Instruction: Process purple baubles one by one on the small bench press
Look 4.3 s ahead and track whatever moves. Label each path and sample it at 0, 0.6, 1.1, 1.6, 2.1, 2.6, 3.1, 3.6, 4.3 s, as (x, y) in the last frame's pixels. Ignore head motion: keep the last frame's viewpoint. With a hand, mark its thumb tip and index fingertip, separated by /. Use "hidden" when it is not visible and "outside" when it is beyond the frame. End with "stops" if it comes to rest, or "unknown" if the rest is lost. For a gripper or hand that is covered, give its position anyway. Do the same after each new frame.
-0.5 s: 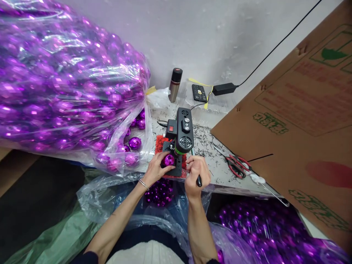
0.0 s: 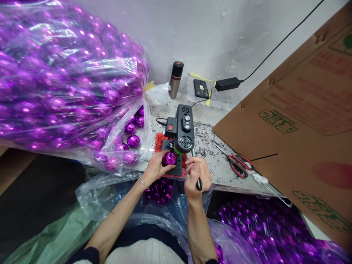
press lever with black grip: (199, 184) (198, 185) (191, 186) (190, 185) (195, 184) (195, 184) (199, 182) (201, 182) (194, 185)
purple bauble: (171, 158) (173, 158) (173, 157) (172, 157) (172, 158) (161, 178) hidden hidden hidden
purple bauble: (133, 142) (133, 142) (133, 142) (133, 142) (133, 142) (133, 141) (151, 148) (172, 158) (173, 157)
left hand: (173, 165)/(170, 152) (176, 165)/(172, 152) (175, 165)/(171, 152) (176, 164)/(172, 152) (177, 164)/(172, 151) (138, 143)/(135, 134) (157, 150)/(154, 138) (173, 165)/(171, 151) (177, 164)/(173, 150)
right hand: (195, 165)/(185, 174) (194, 166)/(184, 174) (192, 172)/(181, 175) (191, 172)/(180, 174) (196, 169)/(185, 175) (194, 167)/(183, 174) (198, 163)/(186, 173) (197, 162)/(186, 172) (193, 168)/(182, 173)

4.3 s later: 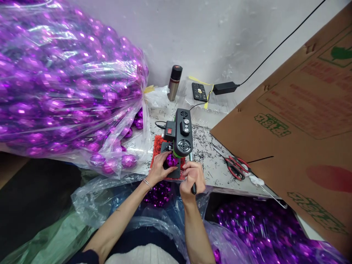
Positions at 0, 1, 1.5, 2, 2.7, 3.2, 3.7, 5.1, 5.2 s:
press lever with black grip: (194, 188) (186, 188) (194, 187) (193, 188) (201, 184) (198, 186) (197, 187) (189, 187) (185, 188)
purple bauble: (172, 160) (171, 161) (158, 185) hidden hidden hidden hidden hidden hidden
purple bauble: hidden hidden hidden hidden (156, 161) (169, 160) (171, 160) stops
left hand: (175, 166)/(172, 153) (177, 166)/(173, 152) (145, 163)/(147, 151) (128, 135)/(131, 125) (158, 162)/(156, 150) (171, 165)/(169, 154) (175, 165)/(172, 153) stops
right hand: (192, 171)/(181, 176) (190, 174)/(180, 178) (194, 168)/(183, 177) (193, 170)/(182, 178) (198, 164)/(186, 174) (195, 167)/(184, 175) (194, 167)/(184, 176) (189, 174)/(179, 177) (188, 173)/(179, 177)

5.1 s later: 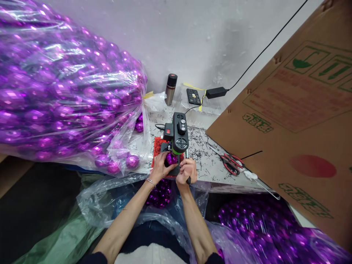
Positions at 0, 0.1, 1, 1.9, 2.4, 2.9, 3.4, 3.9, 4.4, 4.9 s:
press lever with black grip: (188, 180) (185, 181) (191, 178) (198, 174) (197, 176) (198, 175) (197, 176) (189, 180) stops
purple bauble: hidden hidden (140, 125) (164, 158) (171, 158) stops
left hand: (175, 163)/(171, 153) (175, 163)/(171, 153) (142, 131)/(141, 122) (169, 162)/(162, 153) (174, 165)/(169, 154) (174, 166)/(168, 156) (172, 165)/(172, 153) stops
right hand: (188, 168)/(179, 172) (187, 168)/(179, 173) (189, 164)/(180, 172) (194, 157)/(185, 167) (193, 160)/(184, 168) (194, 158)/(184, 167) (193, 159)/(184, 167) (189, 167)/(180, 171) stops

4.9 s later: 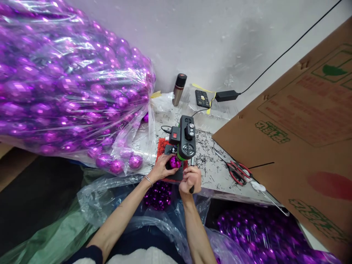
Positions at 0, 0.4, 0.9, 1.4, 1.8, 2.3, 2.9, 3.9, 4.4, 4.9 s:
press lever with black grip: (191, 189) (201, 187) (199, 188) (198, 188) (202, 186) (205, 184) (203, 188) (193, 190) (203, 187) (196, 189)
purple bauble: (175, 163) (169, 177) hidden hidden hidden hidden hidden hidden hidden hidden
purple bauble: (135, 161) (135, 161) (135, 162) (143, 150) (162, 160) (171, 160) (175, 162) (175, 162) (174, 165) (175, 179)
left hand: (177, 169)/(176, 156) (167, 181)/(166, 163) (139, 163)/(140, 156) (145, 150)/(145, 143) (159, 155)/(161, 152) (175, 165)/(169, 155) (178, 169)/(174, 156) (178, 168)/(175, 157) (176, 174)/(174, 161) (138, 143)/(139, 133)
right hand: (193, 176)/(183, 179) (201, 168)/(189, 178) (199, 171)/(187, 178) (198, 171)/(187, 177) (201, 168)/(189, 176) (202, 164)/(191, 174) (200, 169)/(189, 176) (194, 176)/(183, 179) (199, 169)/(188, 177) (196, 172)/(185, 178)

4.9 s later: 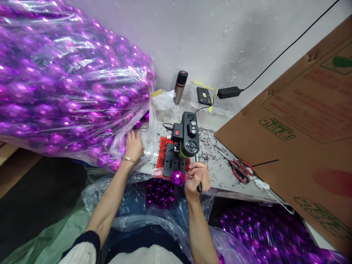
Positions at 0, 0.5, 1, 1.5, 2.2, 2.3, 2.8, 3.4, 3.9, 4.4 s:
press lever with black grip: (199, 187) (199, 186) (198, 187) (202, 186) (206, 184) (207, 184) (207, 184) (196, 187) stops
purple bauble: hidden hidden (146, 125) (148, 134) (167, 159) (170, 159) (177, 161) stops
left hand: (141, 142)/(140, 131) (147, 128)/(145, 119) (150, 126)/(144, 122) (146, 129)/(149, 126) (170, 161)/(168, 153) (173, 163)/(169, 153) (179, 165)/(176, 153) stops
right hand: (199, 170)/(188, 176) (199, 170)/(188, 176) (198, 171)/(187, 176) (201, 168)/(189, 175) (204, 165)/(193, 174) (204, 166)/(192, 174) (204, 165)/(192, 173) (196, 173)/(186, 176) stops

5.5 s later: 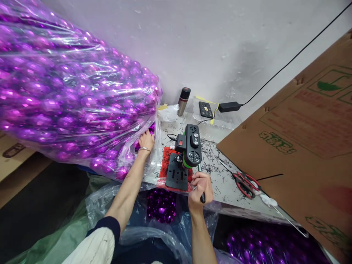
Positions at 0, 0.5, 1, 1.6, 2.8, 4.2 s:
press lever with black grip: (202, 197) (207, 195) (210, 195) (208, 196) (199, 199) (202, 198)
purple bauble: hidden (157, 147) (175, 168) (179, 172) (180, 172) hidden
left hand: (152, 135)/(149, 131) (156, 145)/(155, 141) (178, 173)/(172, 162) (182, 178)/(179, 164) (182, 179)/(179, 166) (144, 145)/(141, 138)

